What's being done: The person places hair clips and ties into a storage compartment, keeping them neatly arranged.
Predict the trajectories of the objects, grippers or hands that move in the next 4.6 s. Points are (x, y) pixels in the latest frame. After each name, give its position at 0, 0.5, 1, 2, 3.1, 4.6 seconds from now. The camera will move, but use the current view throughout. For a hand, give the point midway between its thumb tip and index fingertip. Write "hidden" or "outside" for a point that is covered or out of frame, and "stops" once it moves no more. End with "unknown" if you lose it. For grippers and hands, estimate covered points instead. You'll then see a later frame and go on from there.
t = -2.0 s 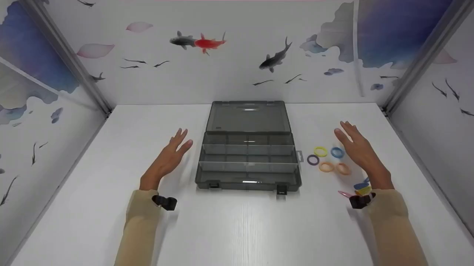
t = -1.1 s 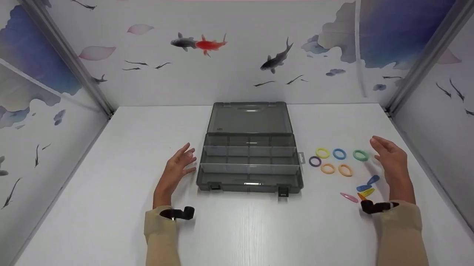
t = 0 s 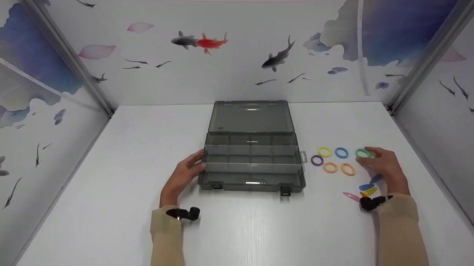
green hair tie: (363, 154) (362, 154) (360, 152) (330, 125) (271, 124) (216, 137)
right hand: (364, 154) (364, 155) (363, 153) (331, 128) (274, 127) (220, 138)

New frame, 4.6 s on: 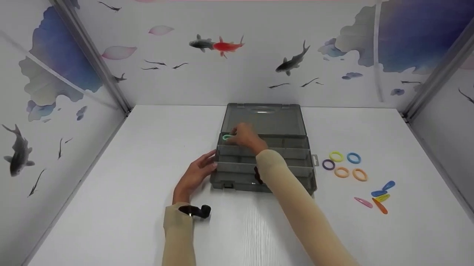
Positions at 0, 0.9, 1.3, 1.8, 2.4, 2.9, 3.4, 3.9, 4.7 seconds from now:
green hair tie: (229, 137) (229, 148) stops
right hand: (232, 139) (230, 138) (240, 129) (275, 130) (322, 127) (356, 131) (359, 146) (358, 157) (355, 157)

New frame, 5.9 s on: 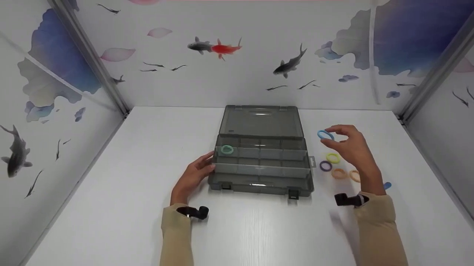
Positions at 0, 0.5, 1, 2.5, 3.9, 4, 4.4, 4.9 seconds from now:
blue hair tie: (325, 135) (285, 130) (247, 126) (238, 143) (243, 149) stops
right hand: (326, 137) (289, 133) (251, 129) (242, 143) (276, 135) (284, 135) (312, 135) (333, 142)

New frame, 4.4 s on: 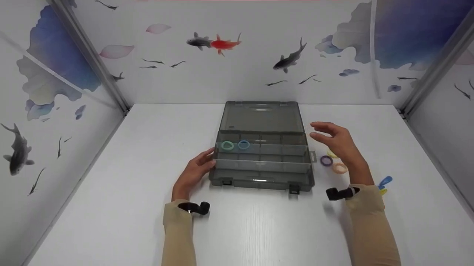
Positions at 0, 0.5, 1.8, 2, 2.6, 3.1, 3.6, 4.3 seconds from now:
yellow hair tie: (333, 154) (333, 154) (333, 154) (334, 151) (332, 148) (325, 144) (315, 127) (272, 114)
right hand: (313, 130) (334, 136) (336, 154) (336, 153) (333, 151) (329, 145) (316, 129) (276, 118)

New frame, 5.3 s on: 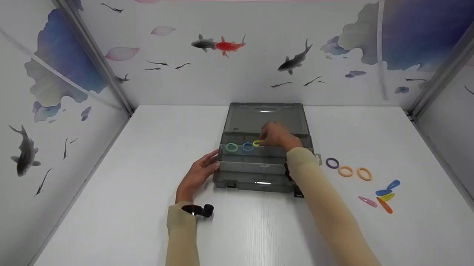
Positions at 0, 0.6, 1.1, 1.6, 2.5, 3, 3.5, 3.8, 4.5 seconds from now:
purple hair tie: (333, 163) (333, 163) (333, 163) (333, 163) (333, 163) (333, 163) (332, 163) (332, 162) (336, 151)
right hand: (264, 144) (263, 145) (257, 143) (264, 133) (311, 136) (332, 149) (333, 161) (333, 165) (336, 153)

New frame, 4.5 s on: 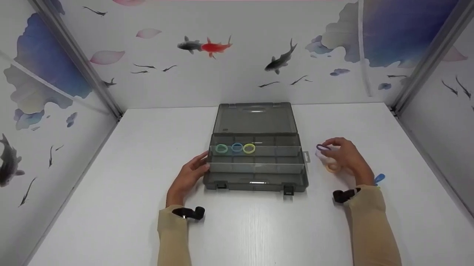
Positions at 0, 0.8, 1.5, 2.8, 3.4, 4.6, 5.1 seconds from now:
purple hair tie: (323, 148) (297, 128) (266, 127) (259, 144) (257, 149) stops
right hand: (324, 149) (299, 132) (268, 131) (266, 145) (260, 145) (295, 139) (326, 145)

